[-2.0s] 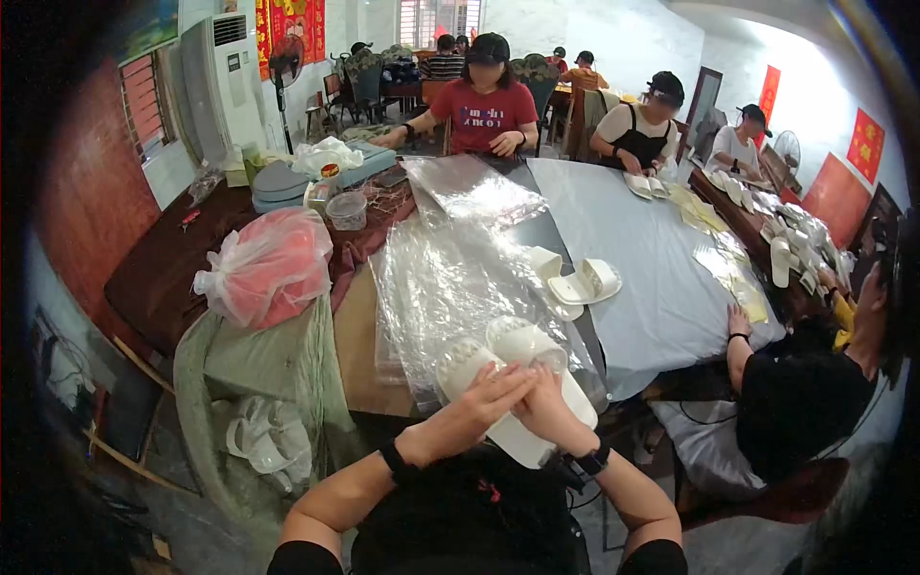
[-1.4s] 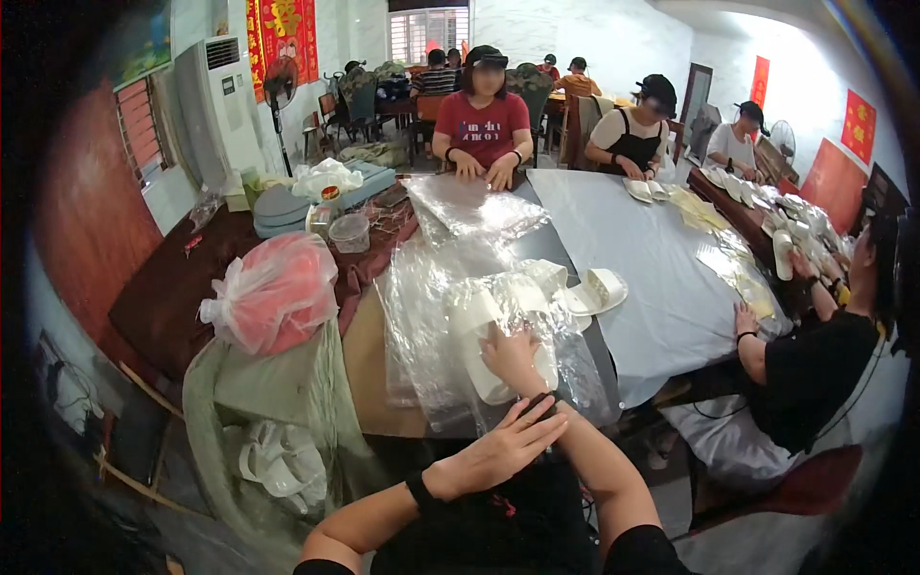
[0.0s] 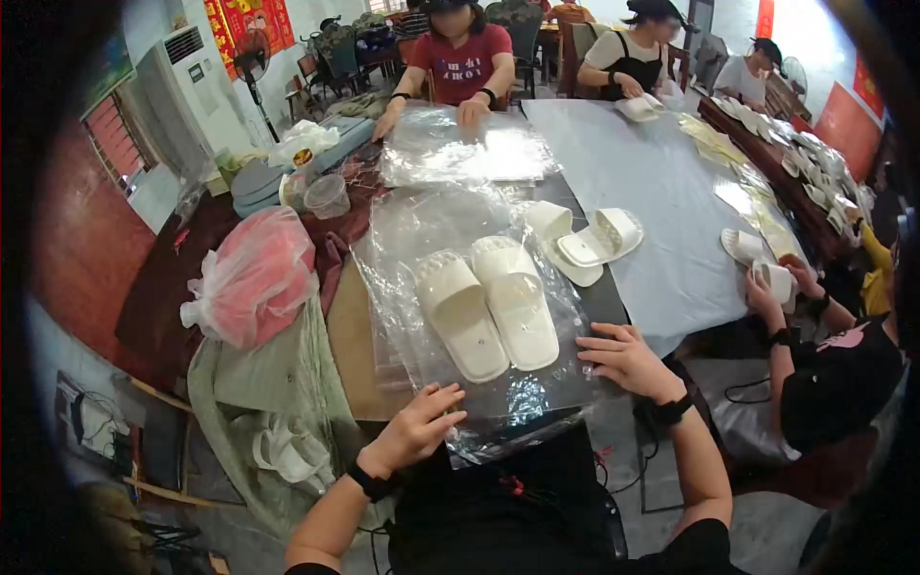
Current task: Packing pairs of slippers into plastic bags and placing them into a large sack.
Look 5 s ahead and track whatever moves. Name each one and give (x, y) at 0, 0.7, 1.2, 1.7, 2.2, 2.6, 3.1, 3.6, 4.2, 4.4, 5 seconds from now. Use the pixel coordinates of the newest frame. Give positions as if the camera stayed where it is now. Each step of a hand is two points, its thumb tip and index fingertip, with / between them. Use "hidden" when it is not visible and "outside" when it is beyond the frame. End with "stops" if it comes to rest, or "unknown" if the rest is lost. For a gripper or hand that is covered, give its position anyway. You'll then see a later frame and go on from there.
pair of white slippers: (489, 306) (496, 309) (517, 328) (406, 419) (239, 460) (278, 427) (285, 445) (297, 444) (289, 450) stops
pair of white slippers: (582, 240) (582, 240) (582, 240) (582, 240) (582, 240) (582, 240) (582, 240) (593, 243) (559, 234) (565, 237) (566, 237)
clear plastic bag: (500, 345) (500, 316) (519, 335) (423, 434) (240, 455) (279, 426) (285, 445) (297, 444) (289, 450) stops
left hand: (446, 428)/(468, 412) (439, 394)/(457, 358) (502, 401)/(515, 359) (401, 459)/(393, 430) (253, 499)/(240, 484) (296, 437)/(290, 422) (347, 406)/(343, 397) (317, 423)/(318, 417) (439, 420)/(441, 379) (476, 412)/(476, 366) (480, 419)/(485, 379)
right hand: (601, 370)/(583, 355) (587, 344)/(588, 326) (571, 370)/(556, 379) (610, 367)/(600, 370) (590, 340)/(587, 350) (602, 343)/(597, 350) (634, 361)/(628, 353) (600, 253)/(600, 239) (562, 235)/(562, 233) (584, 237)/(585, 234) (570, 245)/(559, 240)

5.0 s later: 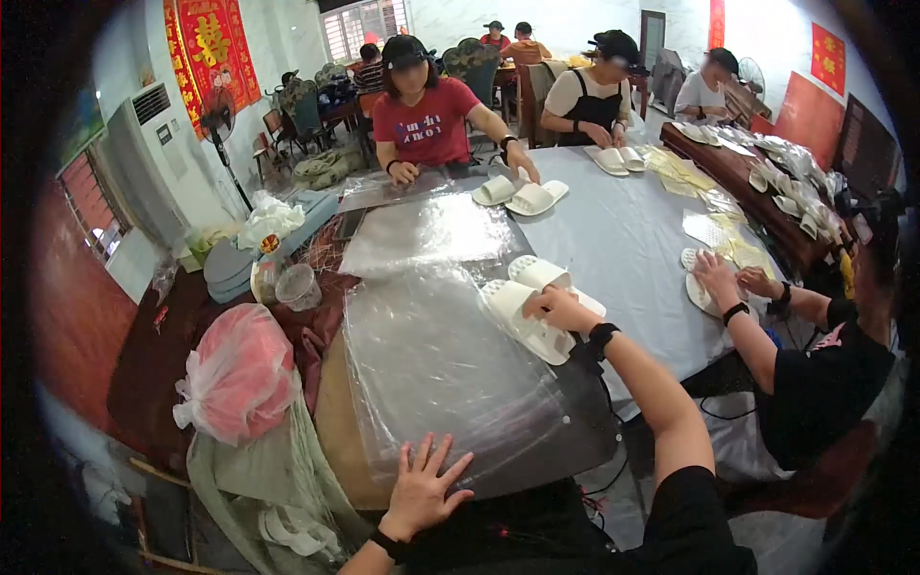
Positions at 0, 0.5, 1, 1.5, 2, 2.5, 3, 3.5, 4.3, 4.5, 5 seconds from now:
pair of white slippers: (540, 306) (581, 292) (594, 418) (515, 442) (497, 362) (503, 373) (503, 373) (507, 381) (512, 427) (510, 464) (233, 545)
clear plastic bag: (453, 371) (453, 371) (438, 362) (440, 385) (503, 388) (513, 412) (513, 407) (508, 388) (522, 431) (525, 467) (241, 554)
left hand: (474, 491)/(474, 456) (475, 478)/(460, 436) (449, 414)/(459, 379) (509, 446)/(511, 413) (542, 477)/(553, 444) (446, 459)/(483, 432) (451, 480)/(473, 467) (447, 459)/(448, 452) (501, 473)/(510, 443) (500, 488)/(510, 467) outside
right hand: (545, 311)/(535, 307) (589, 296)/(589, 294) (630, 439)/(612, 417) (536, 448)/(521, 426) (498, 372)/(498, 354) (614, 479)/(594, 459) (599, 437)/(579, 429) (589, 411)/(590, 413) (565, 476)/(552, 467) (585, 502)/(573, 492) (424, 572)/(377, 563)

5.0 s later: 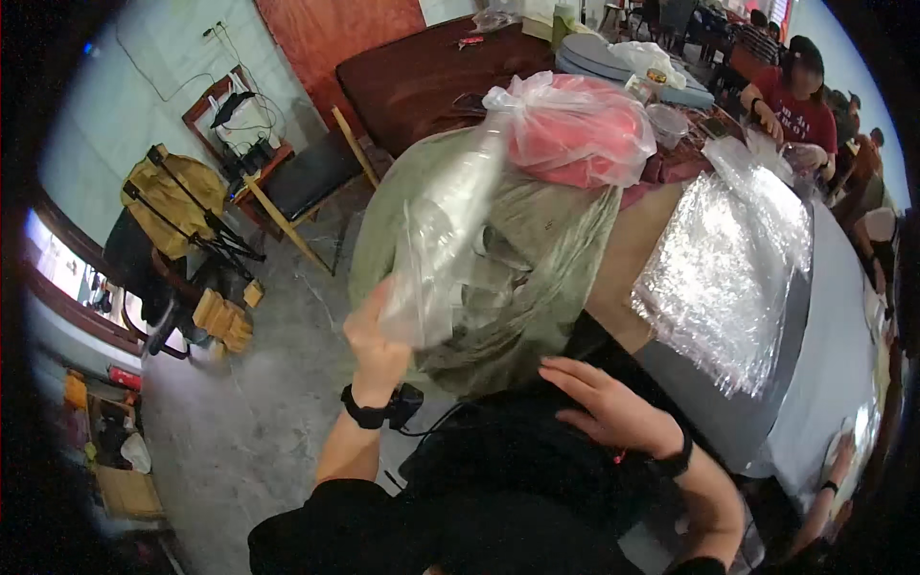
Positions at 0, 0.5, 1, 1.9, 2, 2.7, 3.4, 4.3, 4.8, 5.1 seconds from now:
pair of white slippers: (448, 230) (474, 300) (471, 285) hidden hidden hidden hidden hidden hidden hidden
pair of white slippers: (837, 449) (837, 449) (837, 449) (837, 449) (837, 449) (837, 449) (837, 449) (800, 347) (786, 361) (786, 363)
clear plastic bag: (441, 244) (483, 311) (474, 292) hidden hidden hidden hidden hidden hidden hidden
large green woven sack: (482, 266) (481, 264) (499, 253) (583, 219) stops
left hand: (413, 309)/(406, 280) (450, 334)/(473, 320) (495, 343)/(519, 328) (613, 337)/(638, 327) (622, 338)/(651, 327) (635, 331)/(647, 287) (647, 339)/(659, 298) (639, 331)/(665, 300) (641, 324)/(665, 293) unknown
right hand: (566, 416)/(548, 372) (539, 403)/(544, 404) (518, 413)/(525, 414) (762, 441)/(786, 424) (764, 442)/(787, 428) (777, 441)/(792, 432) (780, 448)/(795, 438) (804, 333)/(805, 331) (801, 380)/(816, 368) (784, 427)/(799, 419)

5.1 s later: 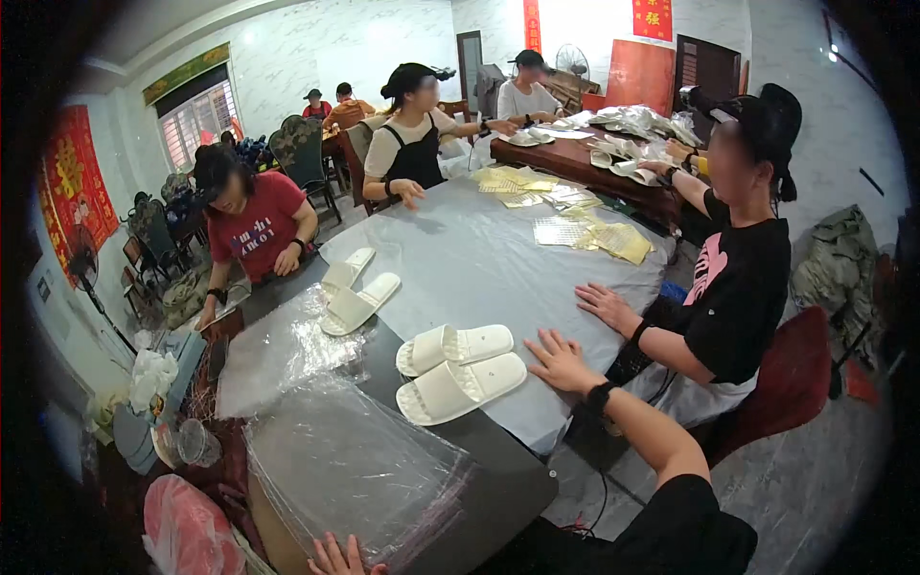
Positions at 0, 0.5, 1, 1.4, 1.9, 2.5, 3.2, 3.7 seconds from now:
pair of white slippers: (459, 372) (459, 372) (459, 372) (459, 372) (459, 372) (454, 369) (511, 374) (513, 368)
right hand: (529, 369)/(527, 342) (537, 369)/(536, 346) (538, 368)/(540, 345) (536, 369)/(537, 346) (539, 368)/(539, 346) (468, 379)/(452, 382) (515, 383)/(512, 380) (534, 371)/(516, 362)

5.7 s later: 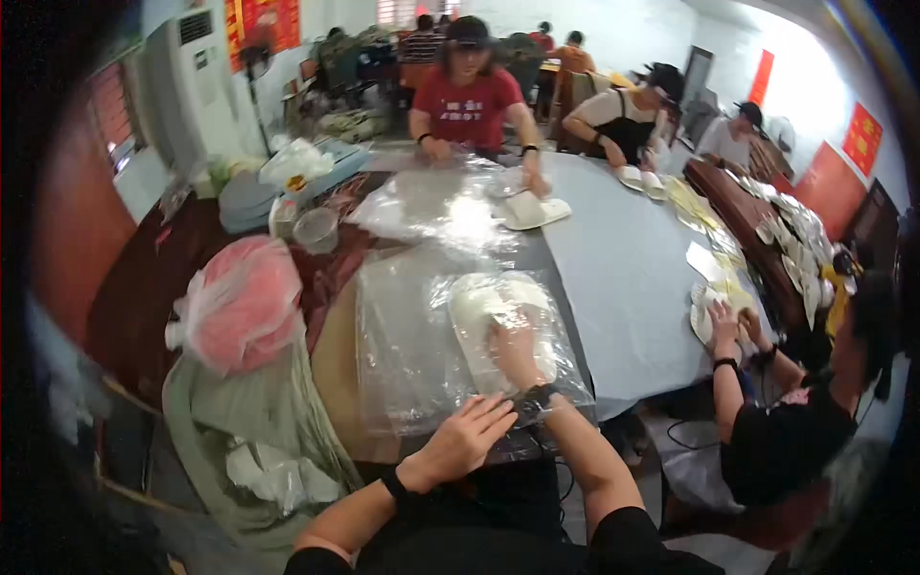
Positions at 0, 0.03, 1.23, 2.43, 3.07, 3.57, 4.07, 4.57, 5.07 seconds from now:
pair of white slippers: (500, 328) (508, 332) (491, 345) (488, 346) (339, 387) (212, 509) (206, 479) (219, 466) (208, 481)
clear plastic bag: (515, 352) (517, 355) (498, 370) (488, 347) (333, 392) (201, 501) (201, 478) (219, 466) (208, 481)
left hand: (495, 438)/(512, 417) (497, 438)/(513, 417) (433, 433)/(441, 420) (461, 424)/(473, 372) (330, 454)/(324, 425) (203, 518)/(201, 511) (179, 482)/(187, 483) (247, 474)/(232, 465) (231, 487)/(204, 476)
right hand: (489, 342)/(488, 327) (491, 340)/(490, 322) (573, 412)/(557, 386) (546, 370)/(541, 361) (541, 359)/(534, 342) (550, 347)/(542, 339) (557, 353)/(550, 350) (560, 357)/(553, 355) (539, 363)/(532, 362)

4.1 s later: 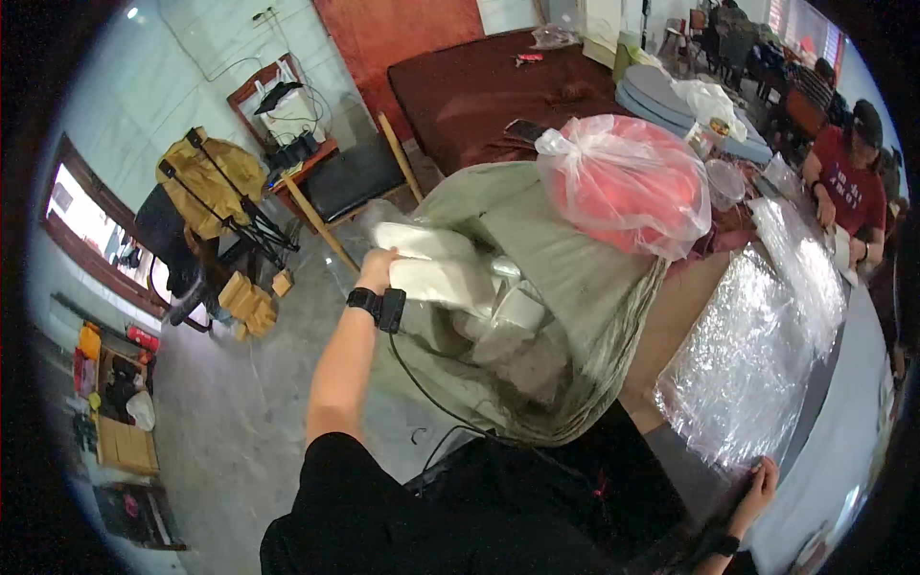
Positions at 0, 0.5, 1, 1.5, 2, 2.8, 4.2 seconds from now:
clear plastic bag: (428, 262) (449, 265) (418, 263) (449, 264) hidden hidden hidden
large green woven sack: (510, 305) (510, 305) (510, 305) (512, 302) (516, 319) (531, 345) (547, 310)
left hand: (399, 244)/(406, 251) (465, 293)/(459, 274) (432, 285)/(416, 255) (457, 399)/(462, 375) (340, 290)/(351, 269) (448, 363)/(472, 340) (446, 297)/(459, 306)
right hand: (762, 468)/(761, 461) (761, 473)/(759, 467) (750, 461)/(748, 455) (759, 471)/(757, 464) (757, 463)/(755, 457) (716, 472)/(741, 430) (565, 445)/(549, 428)

